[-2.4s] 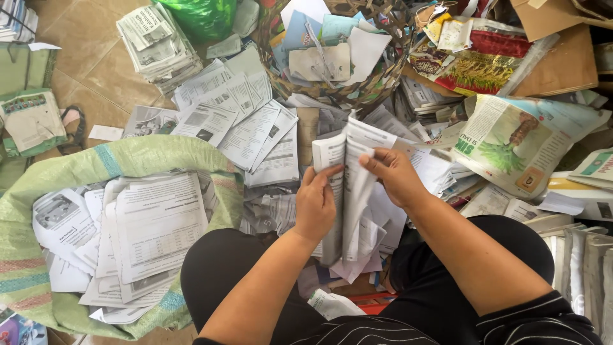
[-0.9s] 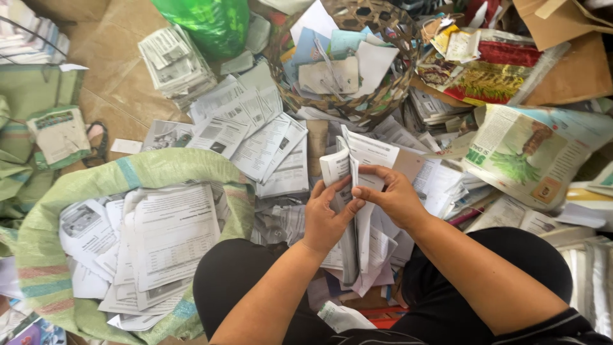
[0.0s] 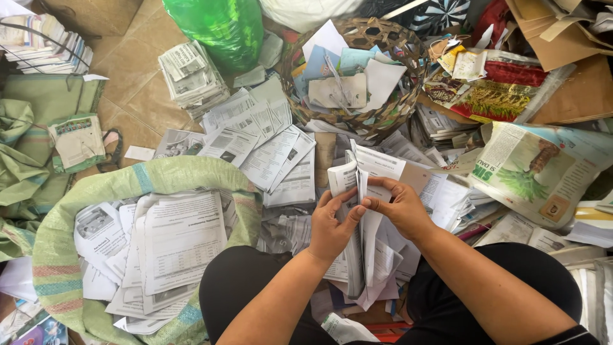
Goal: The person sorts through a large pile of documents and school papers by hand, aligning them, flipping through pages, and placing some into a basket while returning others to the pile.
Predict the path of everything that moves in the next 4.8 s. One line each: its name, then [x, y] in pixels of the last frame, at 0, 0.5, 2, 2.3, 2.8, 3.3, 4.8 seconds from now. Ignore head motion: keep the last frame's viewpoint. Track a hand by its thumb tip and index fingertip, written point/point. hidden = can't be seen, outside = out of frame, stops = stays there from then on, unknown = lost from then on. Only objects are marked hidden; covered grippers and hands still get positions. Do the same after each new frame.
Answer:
white printed booklet pages: [357, 211] [357, 212] [379, 203] [381, 202] [375, 214] [357, 200] [343, 178]
left hand: [364, 209]/[355, 190] [356, 207]/[354, 194] [344, 212]/[336, 210] [343, 212]/[335, 211] [331, 202]/[325, 205] [300, 191]/[302, 194] [224, 188]/[229, 182]
right hand: [366, 201]/[363, 183] [370, 199]/[361, 183] [392, 183]/[392, 178] [400, 172]/[400, 170] [408, 163]/[405, 165] [407, 182]/[405, 176] [478, 151]/[482, 146]

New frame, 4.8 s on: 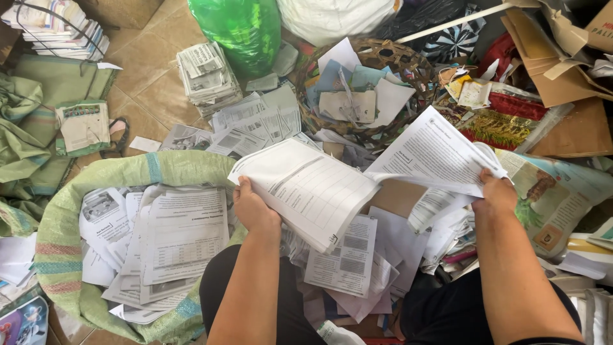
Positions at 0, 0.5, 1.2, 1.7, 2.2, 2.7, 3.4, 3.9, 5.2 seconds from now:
white printed booklet pages: [354, 182] [437, 174] [352, 217] [354, 215] [355, 216] [363, 215] [356, 213] [362, 215] [378, 189]
left hand: [241, 179]/[245, 174] [249, 172]/[254, 175] [345, 197]/[347, 199] [347, 196]/[349, 197] [344, 196]/[349, 197] [355, 198]/[352, 200] [346, 195]/[350, 197] [361, 207]/[361, 194] [309, 173]/[311, 166]
right hand: [485, 170]/[489, 165] [507, 156]/[514, 153] [356, 211]/[357, 189] [356, 207]/[355, 189] [358, 205]/[366, 178] [370, 198]/[369, 172] [351, 216]/[351, 194] [365, 204]/[366, 190] [460, 155]/[455, 159]

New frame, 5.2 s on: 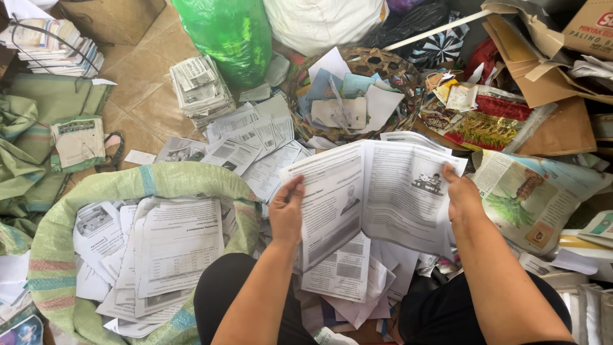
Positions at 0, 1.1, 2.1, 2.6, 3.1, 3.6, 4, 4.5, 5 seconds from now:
white printed booklet pages: [370, 199] [355, 213] [343, 222] [339, 220] [347, 209] [351, 212] [351, 215] [350, 220] [348, 220]
left hand: [301, 186]/[303, 179] [348, 210]/[349, 192] [333, 207]/[332, 192] [344, 209]/[335, 187] [347, 216]/[345, 207] [341, 214]/[345, 208] [339, 212]/[341, 208] [340, 214]/[344, 211] [341, 212]/[346, 209]
right hand: [448, 163]/[443, 167] [360, 209]/[356, 197] [350, 226]/[343, 212] [353, 225]/[347, 211] [352, 225]/[349, 206] [362, 220]/[354, 198] [347, 232]/[354, 203] stops

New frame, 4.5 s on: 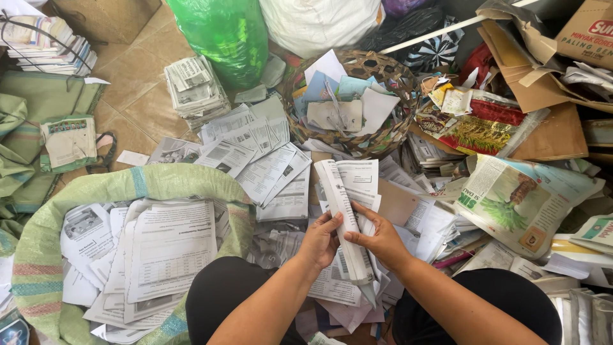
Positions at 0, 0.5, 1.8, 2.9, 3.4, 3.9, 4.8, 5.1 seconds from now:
white printed booklet pages: [349, 220] [347, 220] [346, 221] [349, 222] [350, 222] [351, 221] [375, 220] [371, 212]
left hand: [339, 214]/[342, 212] [339, 213]/[344, 209] [342, 215]/[346, 212] [344, 216]/[347, 213] [344, 218]/[347, 215] [344, 218]/[348, 216] [346, 220]/[348, 214] [321, 205]/[321, 200]
right hand: [347, 236]/[351, 205] [350, 234]/[349, 204] [348, 234]/[350, 207] [353, 230]/[352, 210] [355, 227]/[353, 210] [355, 230]/[353, 211] [401, 190]/[398, 189] [423, 174]/[417, 176]

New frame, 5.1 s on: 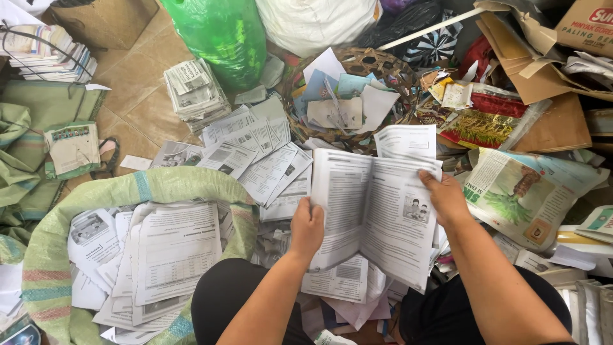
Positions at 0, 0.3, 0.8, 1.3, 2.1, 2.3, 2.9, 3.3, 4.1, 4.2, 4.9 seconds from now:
white printed booklet pages: [370, 211] [379, 216] [390, 217] [375, 218] [361, 229] [347, 205] [355, 180] [356, 204] [350, 211] stops
left hand: [320, 206]/[319, 201] [332, 206]/[317, 205] [297, 193]/[302, 197] [267, 184]/[277, 187] [286, 183]/[292, 186] [249, 184]/[256, 186] [217, 193]/[223, 187] [330, 201]/[331, 203] [343, 209]/[345, 206] stops
right hand: [421, 172]/[416, 174] [412, 178]/[404, 180] [464, 156]/[450, 163] [448, 162]/[439, 178] [422, 174]/[415, 179] [422, 176]/[416, 182] [492, 166]/[494, 167] [367, 206]/[369, 202] [352, 224]/[351, 214] stops

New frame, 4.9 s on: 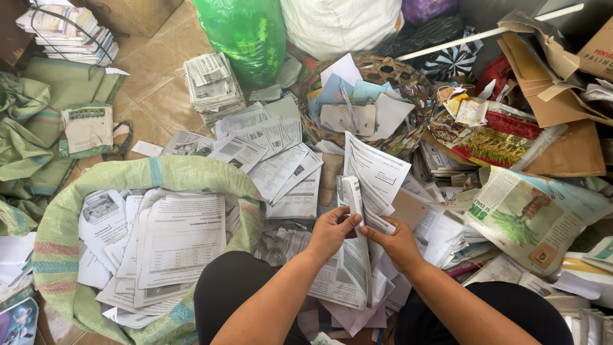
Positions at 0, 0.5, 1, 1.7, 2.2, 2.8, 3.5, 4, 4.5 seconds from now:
white printed booklet pages: [363, 218] [363, 218] [362, 217] [366, 217] [373, 225] [389, 213] [370, 186] [363, 210] [362, 214]
left hand: [358, 215]/[359, 211] [358, 215]/[359, 212] [358, 215]/[359, 212] [361, 220]/[362, 217] [345, 204]/[336, 204] [313, 195]/[321, 193] [218, 183]/[218, 175] [345, 206]/[350, 205] [362, 221]/[364, 217]
right hand: [365, 229]/[364, 219] [366, 230]/[363, 220] [367, 229]/[364, 220] [374, 221]/[369, 216] [417, 192]/[413, 189] [472, 176]/[463, 179] [516, 186]/[508, 187] [376, 211]/[375, 209] [363, 229]/[365, 218]

